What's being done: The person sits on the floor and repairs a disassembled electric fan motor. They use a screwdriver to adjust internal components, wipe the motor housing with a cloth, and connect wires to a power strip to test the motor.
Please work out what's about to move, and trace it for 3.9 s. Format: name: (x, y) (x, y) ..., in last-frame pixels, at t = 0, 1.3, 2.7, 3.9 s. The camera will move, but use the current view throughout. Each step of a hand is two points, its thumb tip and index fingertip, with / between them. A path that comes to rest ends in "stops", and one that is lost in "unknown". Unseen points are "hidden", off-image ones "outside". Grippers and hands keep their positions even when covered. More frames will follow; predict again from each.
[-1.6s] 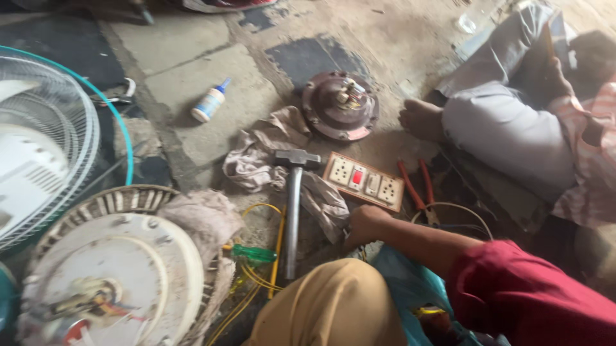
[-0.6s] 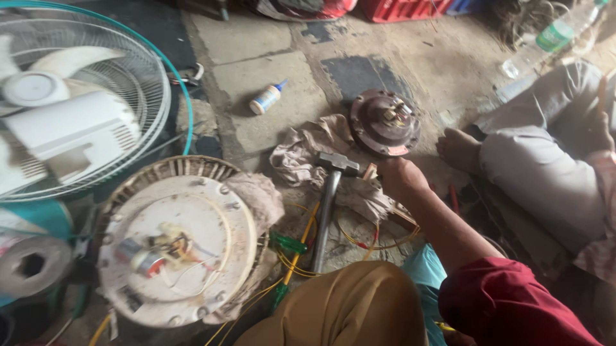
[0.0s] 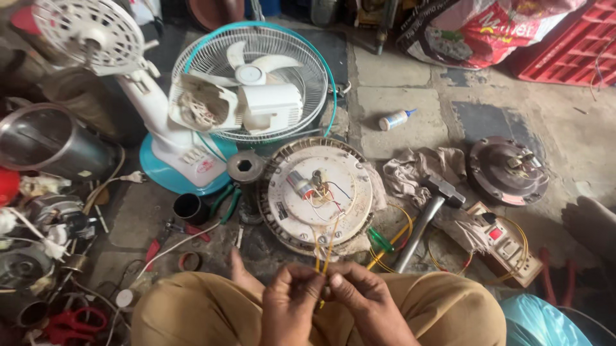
yellow twin test wire: (322, 267) (362, 268) stops
left hand: (321, 276)/(316, 278) (323, 250)/(323, 237) (330, 245)/(330, 232) (310, 267)/(314, 245)
right hand: (338, 282)/(327, 276) (394, 218)/(384, 217) (393, 216)/(385, 209) (405, 196)/(402, 190)

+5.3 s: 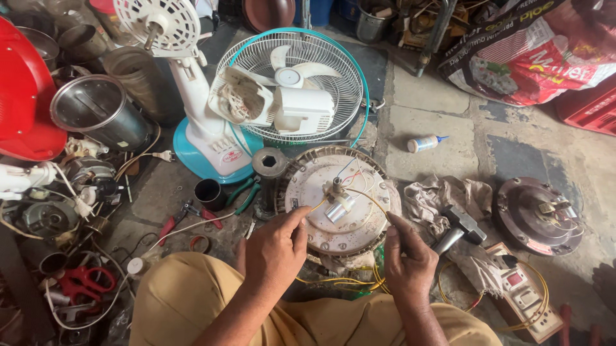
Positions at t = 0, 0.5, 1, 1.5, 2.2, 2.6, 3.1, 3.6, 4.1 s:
yellow twin test wire: (352, 282) (351, 280) (350, 279) (360, 277) (358, 273) (336, 284) (331, 269) (321, 267) (322, 267)
left hand: (301, 223)/(306, 209) (299, 221)/(304, 208) (296, 223)/(301, 209) (307, 188)/(309, 176) (336, 183)/(337, 170) (287, 250)/(281, 244) (287, 205)/(285, 199) (296, 203)/(293, 198) (299, 203)/(297, 199)
right hand: (392, 230)/(393, 216) (407, 206)/(409, 193) (412, 199)/(414, 188) (404, 209)/(404, 199) (409, 207)/(410, 195) (405, 240)/(403, 244) (406, 256)/(405, 251) (364, 228)/(368, 234) (365, 214)/(370, 221)

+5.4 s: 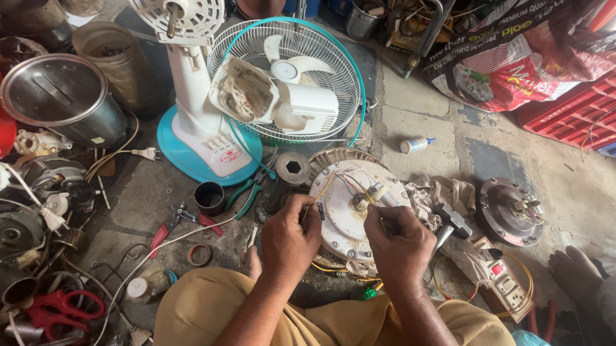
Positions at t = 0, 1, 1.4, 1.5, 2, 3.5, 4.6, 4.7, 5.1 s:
yellow twin test wire: (342, 273) (361, 278) (354, 279) (343, 265) (274, 287) (331, 291) stops
left hand: (315, 209)/(311, 204) (315, 210)/(309, 207) (325, 239)/(324, 239) (344, 269)/(344, 275) (262, 264)/(265, 263) (333, 221)/(322, 191) (347, 193)/(340, 179) (344, 191)/(341, 182) (335, 200)/(331, 180)
right hand: (372, 211)/(375, 217) (453, 245)/(453, 253) (411, 261)/(417, 267) (364, 288)/(371, 294) (444, 241)/(459, 225) (355, 277)/(341, 268) (364, 278)/(366, 275) (380, 273)/(378, 272) (372, 247)/(376, 236)

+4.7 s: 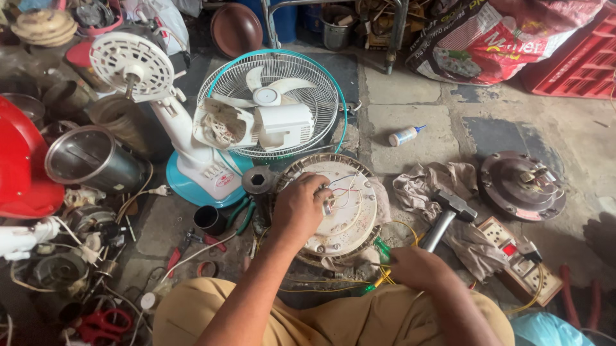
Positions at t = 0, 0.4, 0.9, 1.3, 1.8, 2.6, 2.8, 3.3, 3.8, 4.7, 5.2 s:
small yellow screwdriver: hidden (382, 234) (362, 235) (345, 234) (372, 223) (372, 184) (391, 199) (387, 204) (383, 209) (390, 197) (400, 193)
left hand: (328, 192)/(325, 184) (314, 201)/(306, 183) (338, 236)/(348, 219) (326, 234)/(327, 219) (330, 227)/(337, 222) (338, 221)/(335, 215) (339, 217)/(335, 209) (333, 213)/(335, 208) (335, 208)/(341, 206) (336, 207)/(334, 205) (345, 209)/(338, 209)
right hand: (396, 269)/(396, 268) (374, 242)/(379, 230) (354, 237)/(359, 227) (347, 239)/(349, 226) (358, 230)/(358, 244) (354, 184)/(355, 181) (372, 202)/(372, 194) (350, 224)/(348, 212) (362, 216)/(360, 226) (366, 200)/(370, 196) (372, 197)/(377, 196)

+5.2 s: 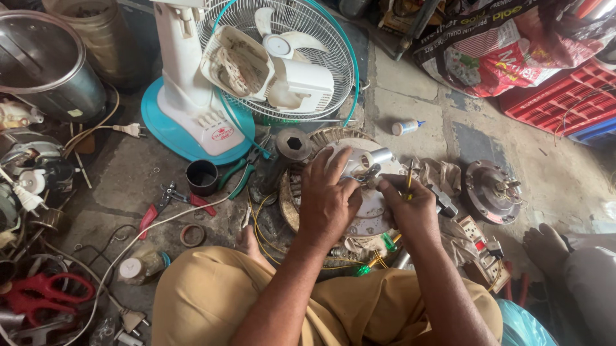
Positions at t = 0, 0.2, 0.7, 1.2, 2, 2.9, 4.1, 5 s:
small yellow screwdriver: (408, 185) (409, 183) (405, 184) (377, 223) (370, 218) (370, 212) (371, 208) (369, 206)
right hand: (381, 184)/(382, 184) (381, 185)/(381, 185) (378, 185)/(379, 184) (372, 234)/(378, 218) (370, 224)/(371, 211) (366, 220)/(372, 208) (368, 215)/(371, 209) (372, 212)/(371, 212)

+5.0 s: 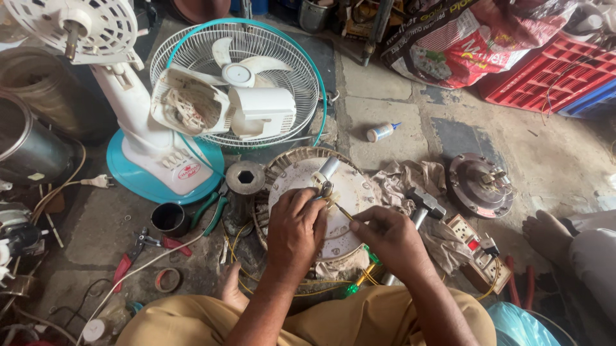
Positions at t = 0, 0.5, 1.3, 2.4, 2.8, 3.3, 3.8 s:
small yellow screwdriver: (352, 220) (353, 220) (397, 246) (363, 167) (361, 228) (350, 230) (350, 230)
left hand: (325, 210)/(321, 203) (324, 210)/(322, 202) (280, 204)/(286, 196) (314, 200)/(308, 181) (330, 211)/(320, 206) (321, 216)/(318, 206) (316, 216)/(322, 203)
right hand: (355, 227)/(356, 225) (356, 226)/(356, 223) (398, 223)/(386, 226) (351, 173)/(348, 161) (365, 240)/(364, 224) (353, 242)/(351, 228) (355, 231)/(350, 225)

